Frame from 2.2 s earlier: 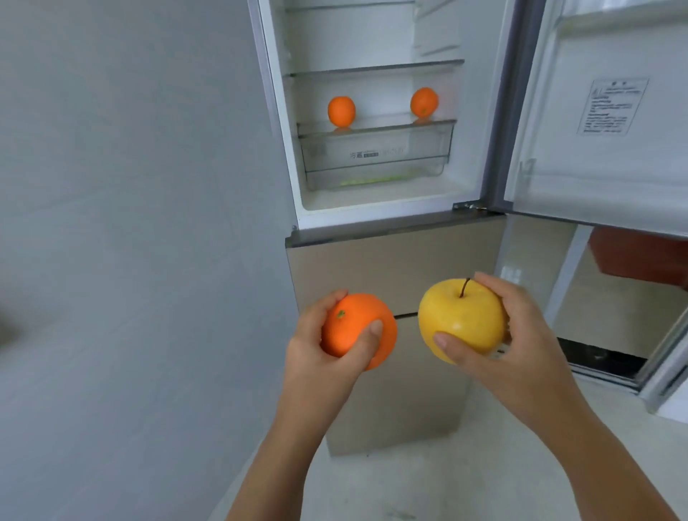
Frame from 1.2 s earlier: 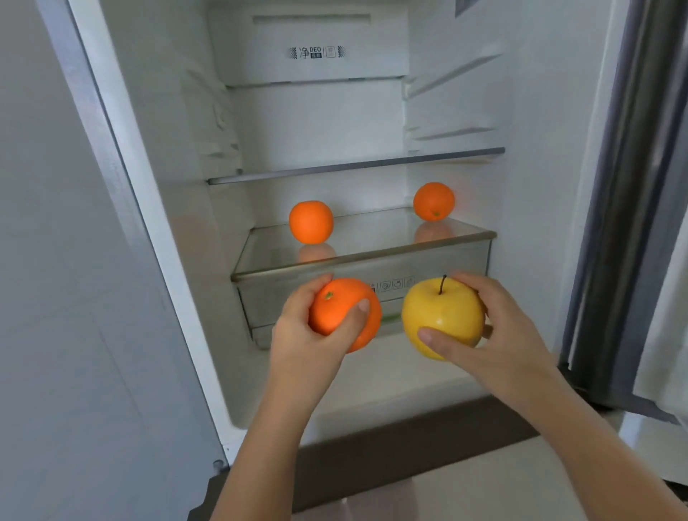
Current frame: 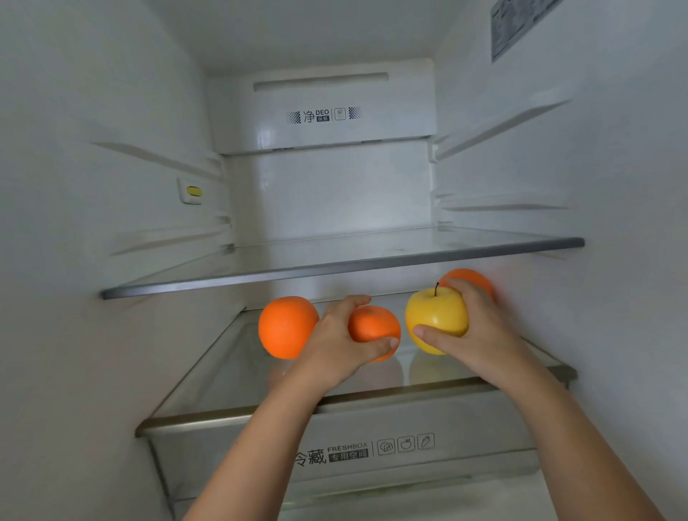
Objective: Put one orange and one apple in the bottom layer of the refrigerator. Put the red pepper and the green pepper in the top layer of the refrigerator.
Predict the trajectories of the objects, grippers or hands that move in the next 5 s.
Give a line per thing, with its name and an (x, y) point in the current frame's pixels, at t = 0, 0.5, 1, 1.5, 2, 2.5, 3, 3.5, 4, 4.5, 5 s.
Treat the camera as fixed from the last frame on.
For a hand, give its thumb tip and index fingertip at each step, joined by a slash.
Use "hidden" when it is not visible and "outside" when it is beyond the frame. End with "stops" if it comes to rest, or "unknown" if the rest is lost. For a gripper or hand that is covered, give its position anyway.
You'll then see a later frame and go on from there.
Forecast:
left hand: (397, 339)/(374, 293) (392, 339)/(368, 291) (367, 359)/(333, 299) outside unknown
right hand: (414, 330)/(439, 276) (419, 327)/(444, 281) (412, 356)/(434, 310) outside/(245, 465) unknown

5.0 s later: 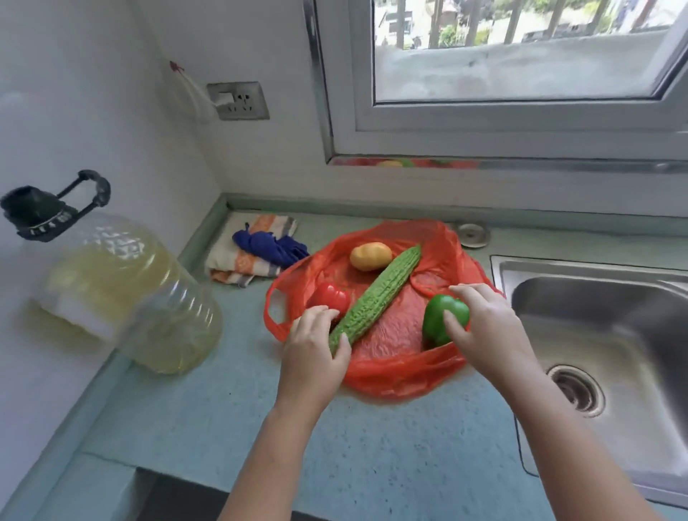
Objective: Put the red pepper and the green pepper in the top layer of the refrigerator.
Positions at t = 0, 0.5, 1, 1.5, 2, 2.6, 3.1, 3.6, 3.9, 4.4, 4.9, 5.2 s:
red bell pepper: (329, 303) (332, 302) (338, 299) (340, 296) (435, 285) hidden hidden hidden hidden hidden hidden hidden
green bell pepper: (444, 319) (442, 318) (434, 318) (424, 316) (525, 318) hidden hidden hidden hidden hidden hidden hidden
left hand: (340, 334)/(336, 312) (330, 303)/(323, 283) (346, 298)/(326, 272) (354, 300)/(326, 271) (460, 309)/(436, 243) unknown
right hand: (448, 315)/(451, 292) (441, 307)/(453, 296) (420, 305)/(450, 291) (405, 308)/(442, 289) (490, 315)/(562, 284) unknown

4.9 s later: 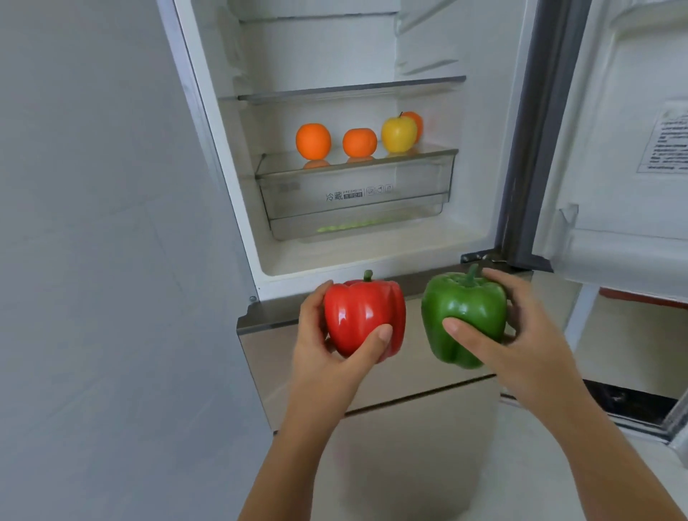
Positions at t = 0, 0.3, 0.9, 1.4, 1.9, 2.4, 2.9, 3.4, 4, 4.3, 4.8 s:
red bell pepper: (364, 319) (333, 173) (346, 50) (330, 33) (339, 43) (354, 49) (353, 56) (349, 62) (349, 62) (349, 62) hidden
green bell pepper: (464, 318) (404, 181) (397, 68) (377, 42) (378, 49) (380, 57) (383, 59) (381, 59) (381, 59) (381, 59) hidden
left hand: (396, 336)/(346, 280) (358, 202)/(325, 160) (366, 87)/(327, 39) (335, 58)/(310, 15) (340, 60)/(323, 36) (354, 62)/(335, 51) (353, 69)/(336, 52) (340, 30)/(320, 6) (321, 63)/(308, 53) (248, 115)/(231, 106) outside
right hand: (448, 330)/(474, 263) (398, 190)/(421, 149) (393, 78)/(405, 42) (367, 54)/(377, 15) (369, 54)/(371, 36) (376, 69)/(380, 45) (377, 69)/(381, 45) (379, 44)/(396, 12) (338, 61)/(336, 49) (260, 108)/(253, 95) outside

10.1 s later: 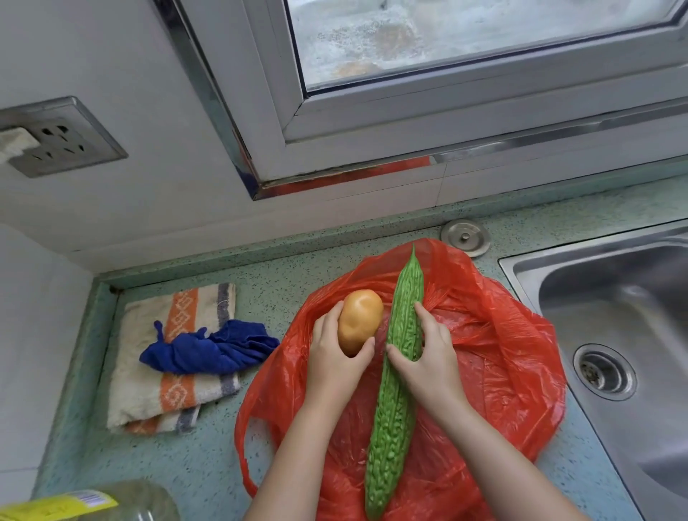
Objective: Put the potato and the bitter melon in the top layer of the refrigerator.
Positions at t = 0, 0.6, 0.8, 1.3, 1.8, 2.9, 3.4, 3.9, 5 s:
potato: (359, 320) (372, 357) (410, 391) outside hidden hidden hidden hidden hidden
long green bitter melon: (396, 385) (463, 391) (538, 451) outside hidden hidden hidden hidden hidden
left hand: (372, 339)/(343, 298) (395, 384)/(351, 325) (438, 423)/(390, 356) outside/(667, 503) unknown
right hand: (387, 347)/(414, 299) (451, 335)/(499, 267) (525, 374)/(591, 290) outside unknown

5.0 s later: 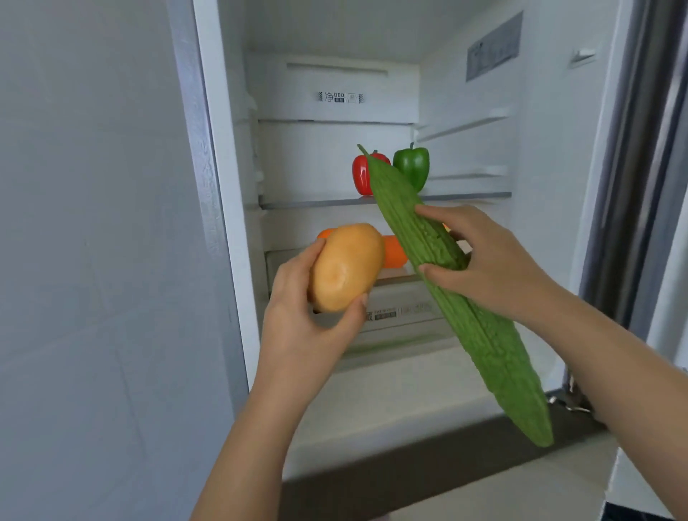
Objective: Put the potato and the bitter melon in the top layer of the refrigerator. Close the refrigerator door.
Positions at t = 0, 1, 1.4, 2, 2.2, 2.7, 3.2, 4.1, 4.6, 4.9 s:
potato: (346, 267) (333, 164) (328, 175) (332, 179) stops
long green bitter melon: (457, 298) (402, 168) (408, 177) (413, 183) stops
left hand: (366, 299)/(332, 238) (345, 185)/(336, 137) (335, 192)/(330, 152) (332, 195)/(335, 153) (333, 193)/(336, 155) (336, 190)/(338, 152) (337, 170)/(326, 154) (389, 394)/(378, 363) outside/(554, 464) outside
right hand: (420, 265)/(412, 200) (387, 175)/(357, 147) (380, 186)/(351, 165) (378, 189)/(356, 172) (375, 188)/(354, 168) (375, 184)/(358, 166) (367, 177)/(354, 159) (426, 372)/(407, 342) (627, 512)/(592, 449) outside

